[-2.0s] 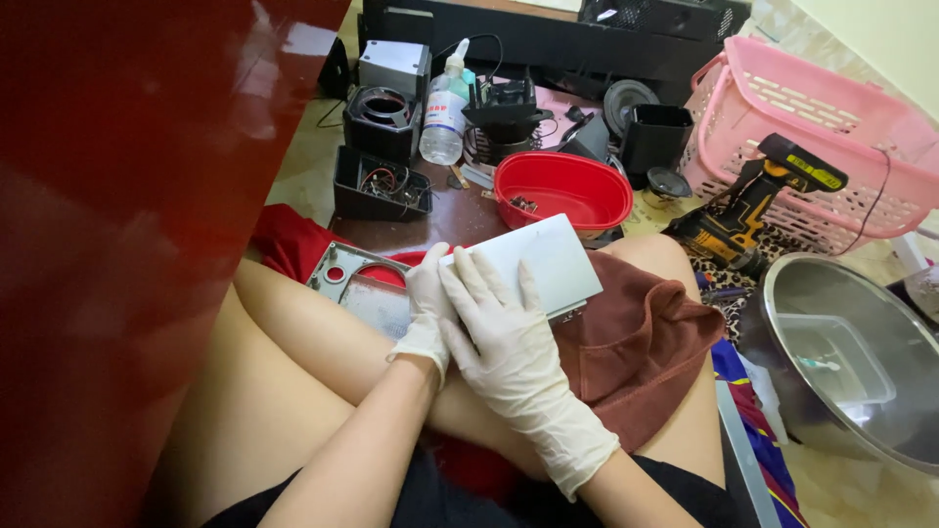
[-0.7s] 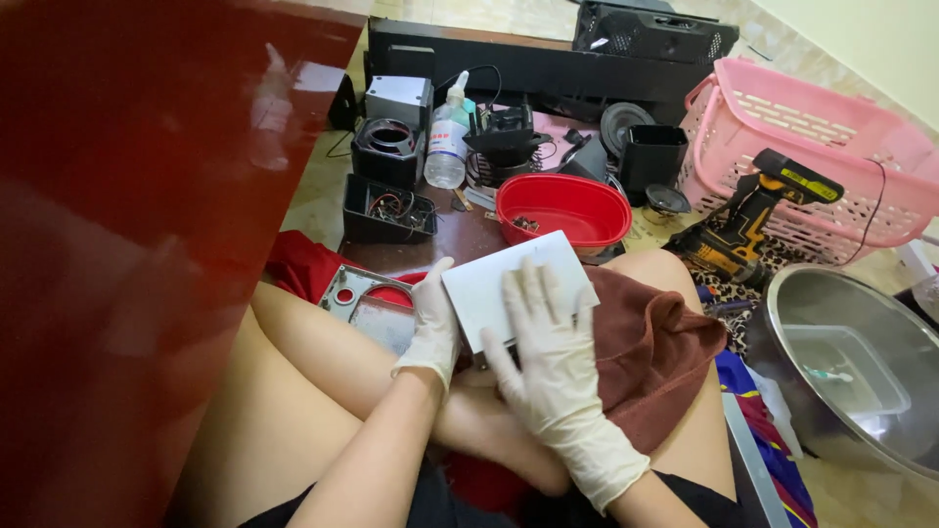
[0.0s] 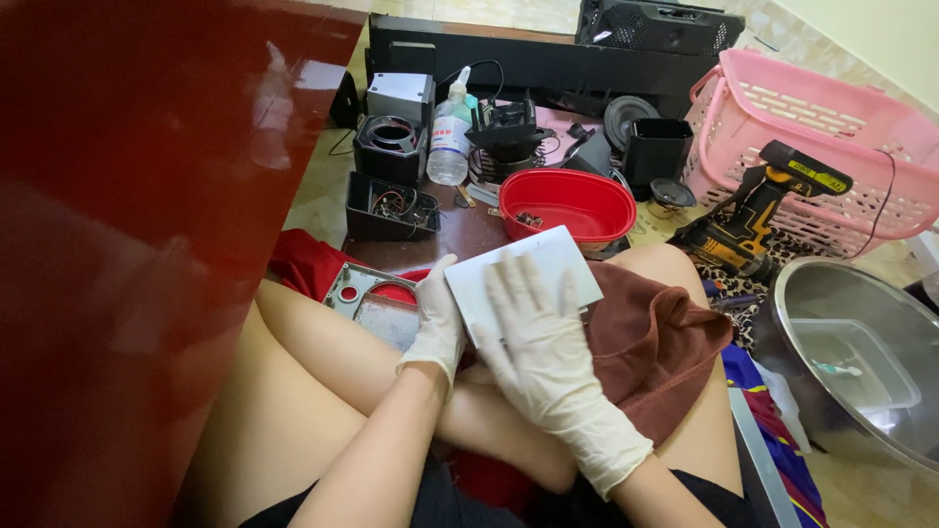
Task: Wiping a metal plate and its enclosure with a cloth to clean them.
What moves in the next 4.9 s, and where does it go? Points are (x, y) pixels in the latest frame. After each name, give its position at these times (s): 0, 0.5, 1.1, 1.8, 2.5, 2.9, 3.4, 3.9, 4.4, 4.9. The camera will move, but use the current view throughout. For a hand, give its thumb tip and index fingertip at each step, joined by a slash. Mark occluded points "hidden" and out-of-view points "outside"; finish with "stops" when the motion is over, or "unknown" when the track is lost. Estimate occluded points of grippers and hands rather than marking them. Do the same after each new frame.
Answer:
grey box-shaped enclosure: (521, 285) (514, 291) (526, 308) (536, 245) (541, 239) (514, 265) (508, 267) stops
left hand: (458, 252)/(462, 264) (458, 247)/(465, 259) (474, 251)/(480, 281) (552, 318)/(492, 209) (447, 248)/(430, 241) (453, 207)/(465, 235) (484, 240)/(465, 266) (480, 238)/(463, 262) stops
right hand: (475, 336)/(487, 274) (516, 280)/(550, 226) (466, 286)/(474, 257) (538, 276)/(533, 255) (502, 282)/(512, 268) (476, 308)/(486, 302) (502, 307)/(499, 296) (513, 295)/(508, 290) (515, 306)/(512, 297) (506, 314)/(497, 304)

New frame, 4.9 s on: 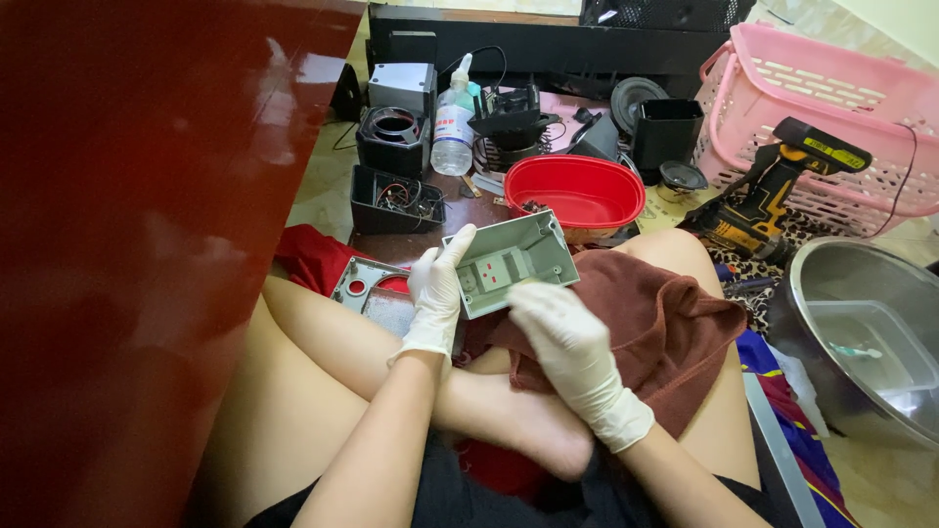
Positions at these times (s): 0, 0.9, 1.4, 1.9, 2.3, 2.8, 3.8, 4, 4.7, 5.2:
left hand: (481, 227)/(468, 250) (482, 227)/(468, 249) (482, 226)/(467, 248) (481, 226)/(469, 248) (481, 227)/(469, 249) (480, 226)/(469, 248) (481, 227)/(468, 249) (483, 227)/(469, 251) (481, 227)/(469, 251) (494, 243)/(471, 240)
right hand: (512, 307)/(503, 297) (504, 310)/(498, 299) (520, 297)/(518, 286) (536, 287)/(533, 277) (537, 287)/(533, 278) (522, 297)/(518, 286) (523, 295)/(517, 286) (516, 299)/(511, 291) (527, 293)/(522, 284) (512, 301)/(505, 286)

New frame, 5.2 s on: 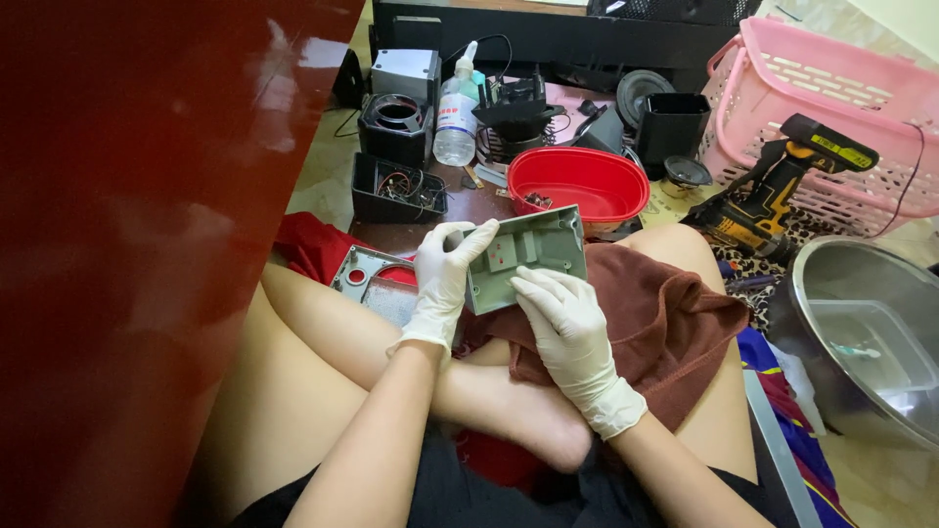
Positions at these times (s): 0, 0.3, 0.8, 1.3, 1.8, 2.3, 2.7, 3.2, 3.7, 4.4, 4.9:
left hand: (499, 233)/(475, 231) (501, 234)/(477, 227) (499, 234)/(477, 228) (500, 233)/(478, 226) (500, 232)/(477, 226) (500, 233)/(478, 227) (500, 233)/(478, 227) (501, 234)/(478, 226) (501, 235)/(478, 228) (506, 240)/(483, 221) (517, 254)/(486, 207)
right hand: (517, 292)/(511, 277) (516, 297)/(510, 285) (517, 296)/(511, 282) (521, 296)/(514, 284) (516, 297)/(511, 284) (509, 301)/(509, 290) (514, 295)/(511, 291) (507, 296)/(505, 293) (534, 288)/(527, 288) (508, 298)/(499, 295) (501, 300)/(494, 289)

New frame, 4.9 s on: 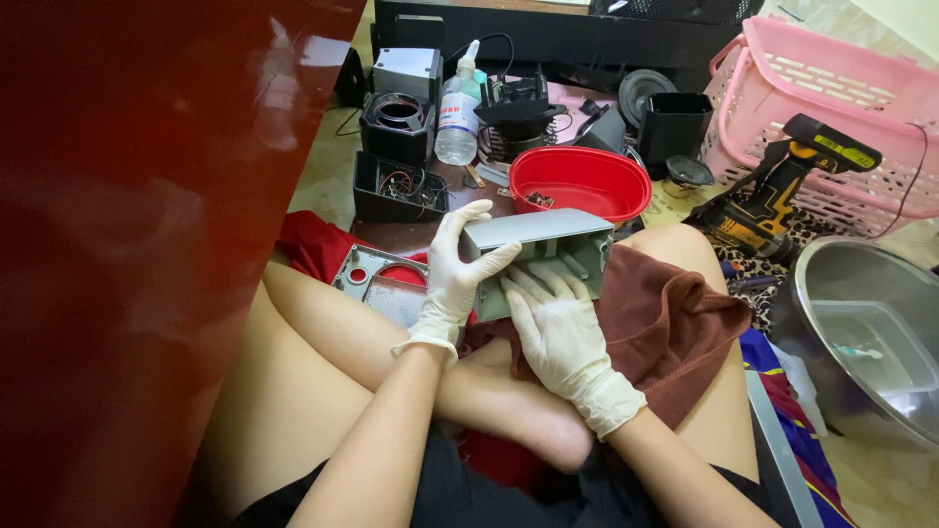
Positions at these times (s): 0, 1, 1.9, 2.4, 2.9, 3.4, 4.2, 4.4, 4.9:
small black scrubbing pad: hidden hidden hidden hidden (492, 293) (482, 277) (492, 282) stops
left hand: (520, 252)/(489, 205) (515, 243)/(493, 215) (509, 236)/(491, 222) (503, 232)/(489, 225) (485, 216)/(481, 219) (471, 209)/(477, 222) (478, 217)/(480, 227) stops
right hand: (503, 299)/(497, 287) (500, 297)/(498, 275) (502, 306)/(507, 283) (488, 321)/(492, 298) (512, 299)/(492, 285) (488, 286)/(468, 268) (503, 287)/(487, 264) (502, 299)/(480, 276) (510, 290)/(493, 275)

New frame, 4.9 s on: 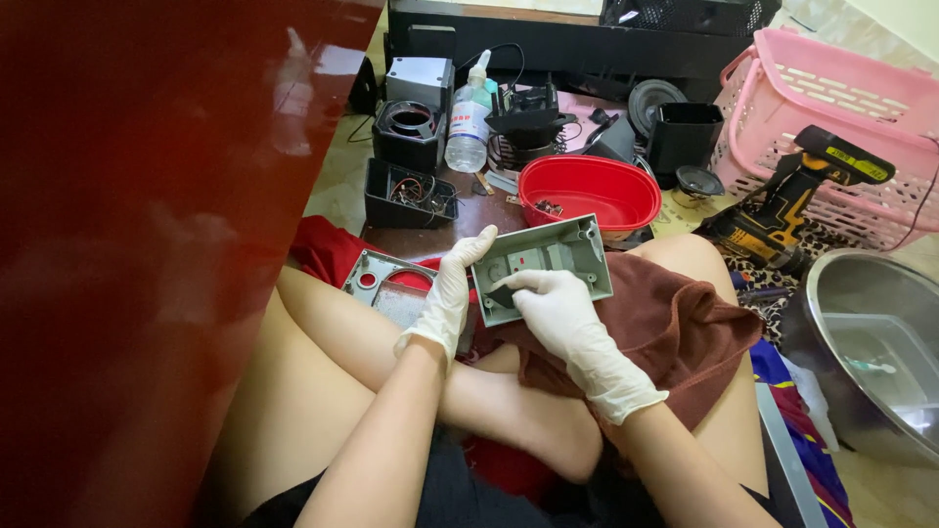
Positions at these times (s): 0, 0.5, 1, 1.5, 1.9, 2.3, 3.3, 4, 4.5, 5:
grey box-shaped enclosure: (541, 265) (541, 268) (541, 268) (542, 267) (541, 263) (543, 246) (568, 264) (563, 263) (562, 273) (554, 267)
small black scrubbing pad: (502, 296) (501, 295) (502, 298) (501, 296) (505, 279) (516, 278) (545, 274) (528, 260) (528, 261) (514, 251)
left hand: (489, 230)/(487, 238) (490, 230)/(488, 238) (489, 231)/(487, 238) (490, 230)/(487, 239) (487, 224)/(488, 231) (480, 220)/(490, 226) (552, 308)/(560, 235) (541, 274)/(536, 257) (534, 271)/(525, 256) (538, 249)/(524, 247)
right hand: (515, 300)/(498, 286) (510, 305)/(491, 291) (505, 305)/(485, 294) (514, 302)/(496, 290) (527, 288)/(507, 266) (532, 265)/(506, 250) (555, 274)/(554, 262) (538, 275)/(536, 256) (598, 269)/(603, 195) (565, 327)/(590, 221)

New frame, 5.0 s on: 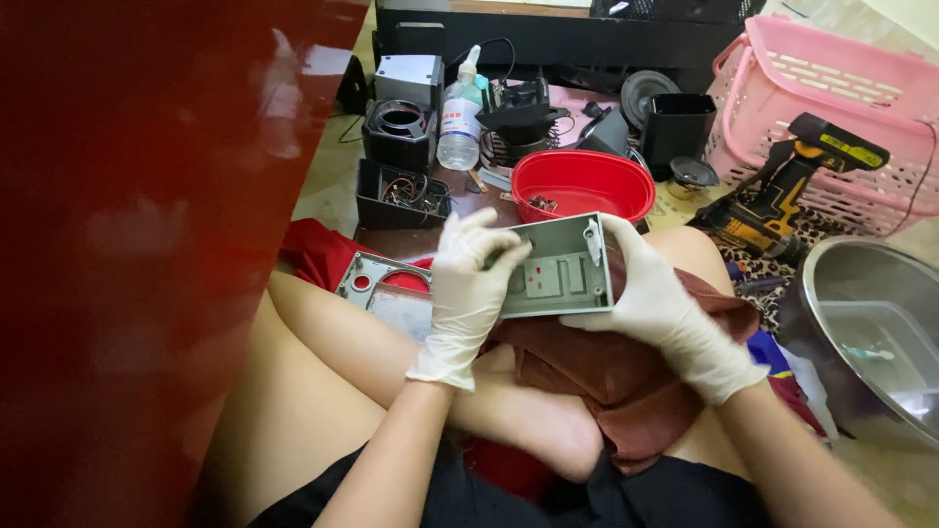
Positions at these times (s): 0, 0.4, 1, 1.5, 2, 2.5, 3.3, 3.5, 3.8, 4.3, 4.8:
grey box-shaped enclosure: (550, 267) (597, 234) (591, 229) (581, 238) (585, 253) (599, 244) (593, 242) (591, 244) stops
small black scrubbing pad: (509, 252) (585, 253) (607, 268) (623, 278) hidden hidden (625, 290) (622, 291) (623, 288) (622, 289) hidden
left hand: (534, 249)/(520, 248) (592, 260)/(583, 250) (617, 274)/(618, 274) (611, 284)/(615, 280) (636, 307)/(623, 292) (635, 327)/(614, 303) (615, 306)/(605, 299) (608, 297)/(606, 298) (609, 291)/(611, 291) (599, 289)/(613, 288) (611, 297)/(612, 294)
right hand: (563, 328)/(586, 219) (570, 289)/(674, 226) (587, 276)/(662, 221) (580, 304)/(645, 228) (591, 326)/(649, 226) (606, 304)/(679, 245) (588, 313)/(664, 244) stops

